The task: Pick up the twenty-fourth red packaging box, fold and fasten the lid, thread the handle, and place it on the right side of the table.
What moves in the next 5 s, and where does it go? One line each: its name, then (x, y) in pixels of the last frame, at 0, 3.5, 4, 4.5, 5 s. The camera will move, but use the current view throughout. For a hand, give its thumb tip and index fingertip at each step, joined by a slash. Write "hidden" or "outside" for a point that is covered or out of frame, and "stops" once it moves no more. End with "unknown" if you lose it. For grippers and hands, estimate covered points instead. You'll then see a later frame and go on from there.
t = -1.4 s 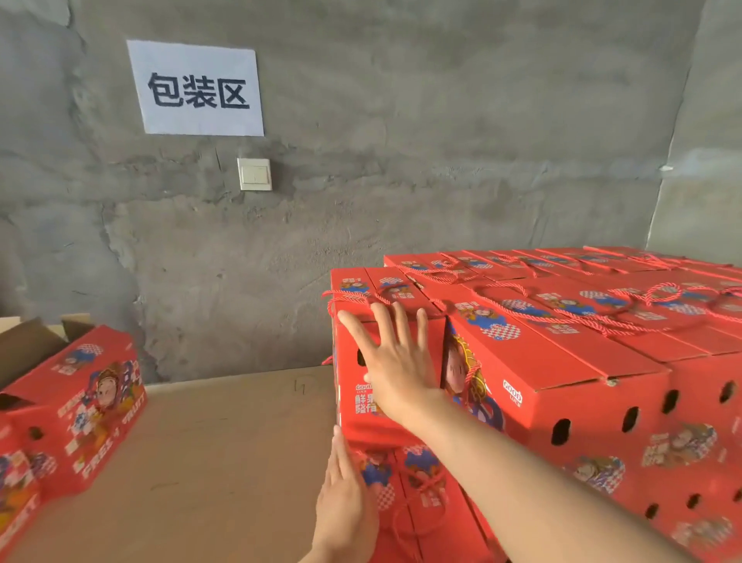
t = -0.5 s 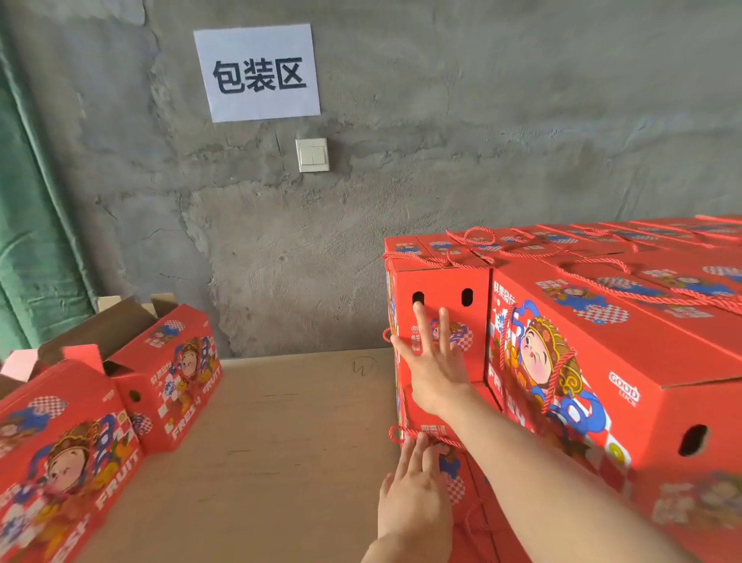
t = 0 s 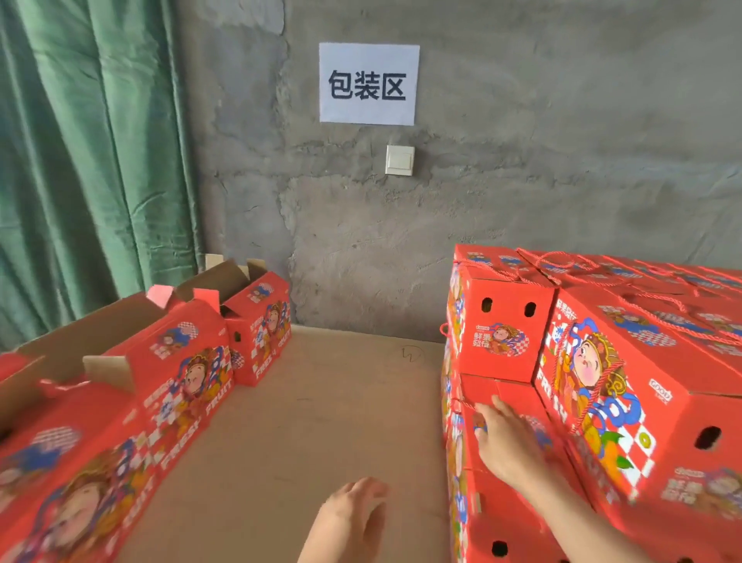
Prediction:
red fruit gift box with rope handles: (64, 476) hidden hidden outside outside

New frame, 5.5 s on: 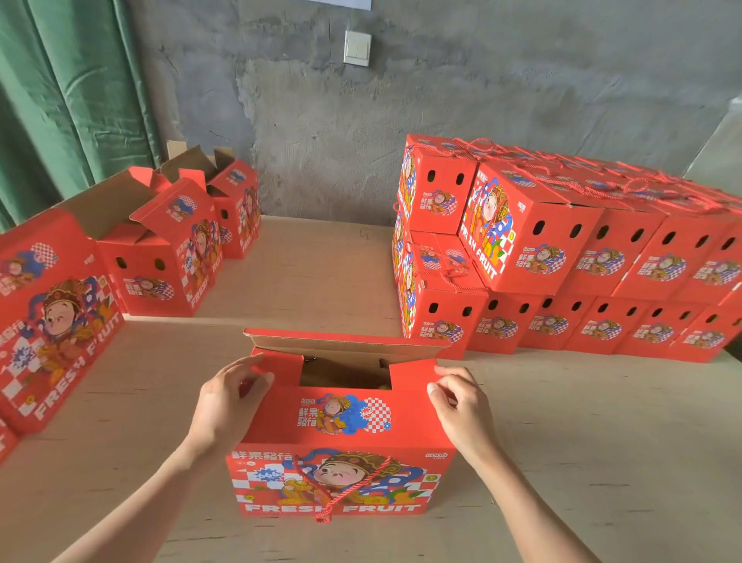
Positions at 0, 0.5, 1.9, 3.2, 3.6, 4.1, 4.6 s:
red fruit gift box with rope handles: (341, 432) (342, 433) (340, 430) (342, 423) (359, 413) (366, 425) (368, 425)
left hand: (266, 375)/(267, 384) (244, 378)/(252, 354) (311, 386)/(306, 338) (385, 453)/(365, 438) (337, 384)/(329, 345) (300, 418)/(308, 470) (309, 372)/(318, 386)
right hand: (433, 385)/(434, 398) (427, 388)/(450, 341) (423, 382)/(412, 358) (398, 384)/(386, 359) (401, 412)/(408, 372) (423, 402)/(405, 427) (378, 340)/(371, 352)

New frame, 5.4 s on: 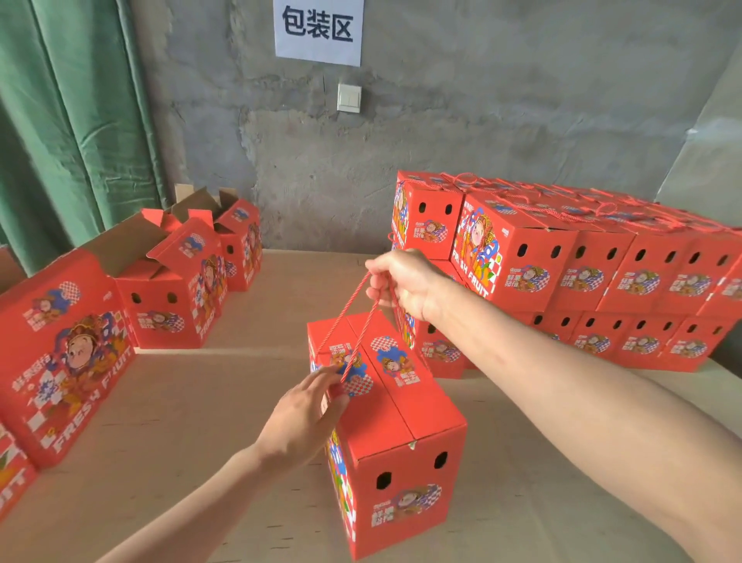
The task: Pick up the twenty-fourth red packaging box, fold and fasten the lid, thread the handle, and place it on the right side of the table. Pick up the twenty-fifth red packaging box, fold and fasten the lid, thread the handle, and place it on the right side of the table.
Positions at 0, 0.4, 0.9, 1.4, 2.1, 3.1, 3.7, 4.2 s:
red fruit gift box with rope handles: (386, 427) (392, 437) (406, 411) (448, 313) (442, 269) (440, 264) (455, 249) (455, 249)
left hand: (342, 389)/(342, 373) (352, 407)/(353, 389) (371, 383)/(357, 338) (449, 317)/(442, 250) (443, 270)/(435, 239) (427, 295)/(435, 258) (140, 367)/(136, 372) (70, 301)/(74, 272)
right hand: (368, 271)/(371, 276) (375, 317)/(384, 312) (374, 259)/(377, 263) (449, 127)/(452, 128) (453, 238)/(457, 211) (442, 234)/(437, 210) (300, 297)/(288, 288) (164, 322)/(158, 314)

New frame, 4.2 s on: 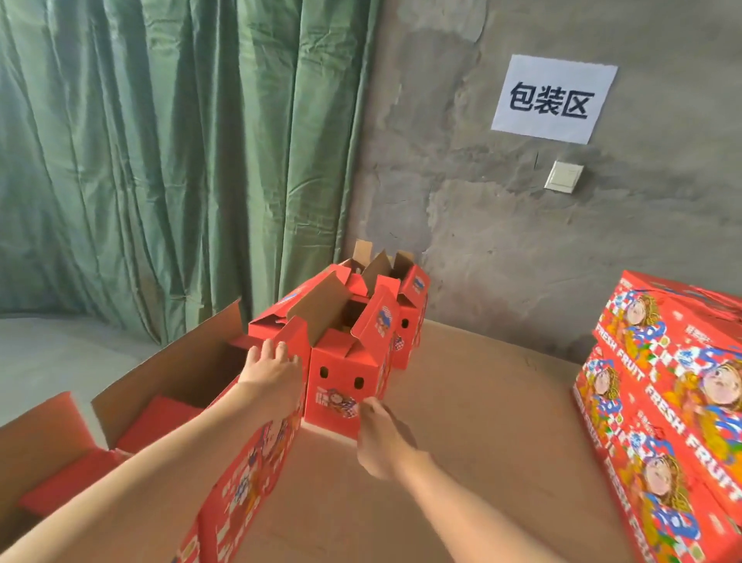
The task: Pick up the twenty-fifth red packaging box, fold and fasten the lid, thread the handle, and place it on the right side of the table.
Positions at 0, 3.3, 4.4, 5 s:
red fruit gift box with rope handles: (348, 360) outside outside outside
left hand: (288, 385)/(294, 348) outside outside outside/(447, 528)
right hand: (368, 434)/(358, 416) outside outside outside

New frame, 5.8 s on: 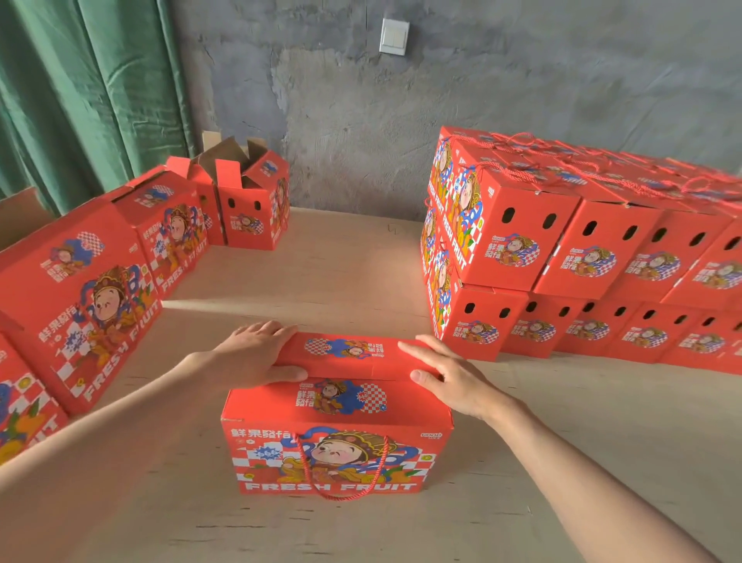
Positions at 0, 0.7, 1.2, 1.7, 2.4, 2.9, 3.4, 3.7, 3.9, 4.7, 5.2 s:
red fruit gift box with rope handles: (339, 418) (340, 417) (338, 417) (332, 412) (367, 413) (350, 414) (354, 422) (360, 442) (363, 426) (366, 323) (384, 308)
left hand: (307, 370)/(298, 321) (328, 372)/(313, 326) (327, 352)/(320, 317) (389, 408)/(372, 360) (342, 372)/(328, 334) (291, 413)/(312, 465) (347, 312)/(349, 327) (350, 287)/(336, 334) (314, 373)/(318, 376) (314, 272)/(312, 213) (362, 291)/(368, 267)
right hand: (408, 370)/(395, 340) (409, 370)/(392, 343) (409, 370)/(391, 351) (410, 363)/(392, 345) (409, 466)/(425, 402) (428, 415)/(398, 442) (402, 334)/(391, 330) (351, 321)/(332, 331) (353, 305)/(351, 313) (364, 117)/(359, 125) (382, 174)/(375, 180)

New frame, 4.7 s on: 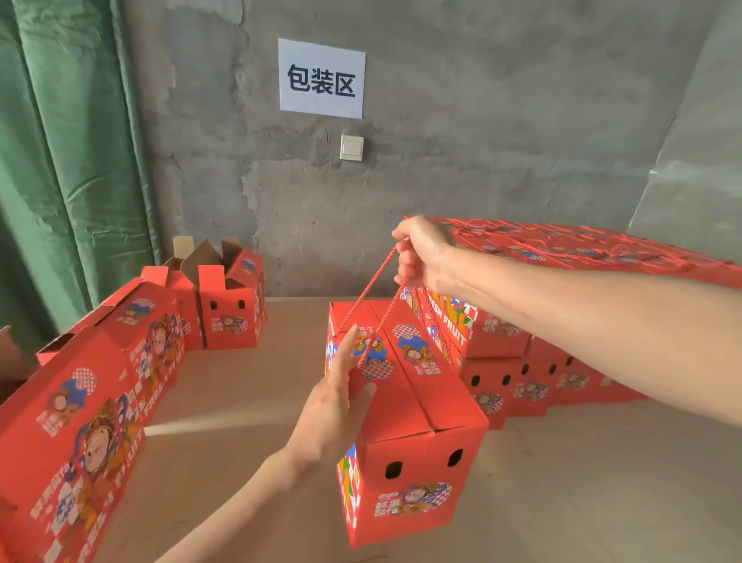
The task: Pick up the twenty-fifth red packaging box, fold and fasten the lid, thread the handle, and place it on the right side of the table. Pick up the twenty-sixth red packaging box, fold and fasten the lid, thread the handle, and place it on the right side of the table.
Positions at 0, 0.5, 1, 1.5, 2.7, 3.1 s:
red fruit gift box with rope handles: (402, 418) (398, 394) (402, 374) (400, 363) (394, 319) (394, 319)
left hand: (368, 382)/(362, 327) (385, 384)/(384, 358) (399, 384)/(395, 361) (386, 361)/(383, 347) (205, 388)/(212, 348) (165, 349)/(139, 312)
right hand: (395, 239)/(397, 248) (389, 273)/(386, 279) (417, 309)/(423, 307) (398, 393)/(394, 361) (292, 365)/(280, 349) (239, 347)/(229, 331)

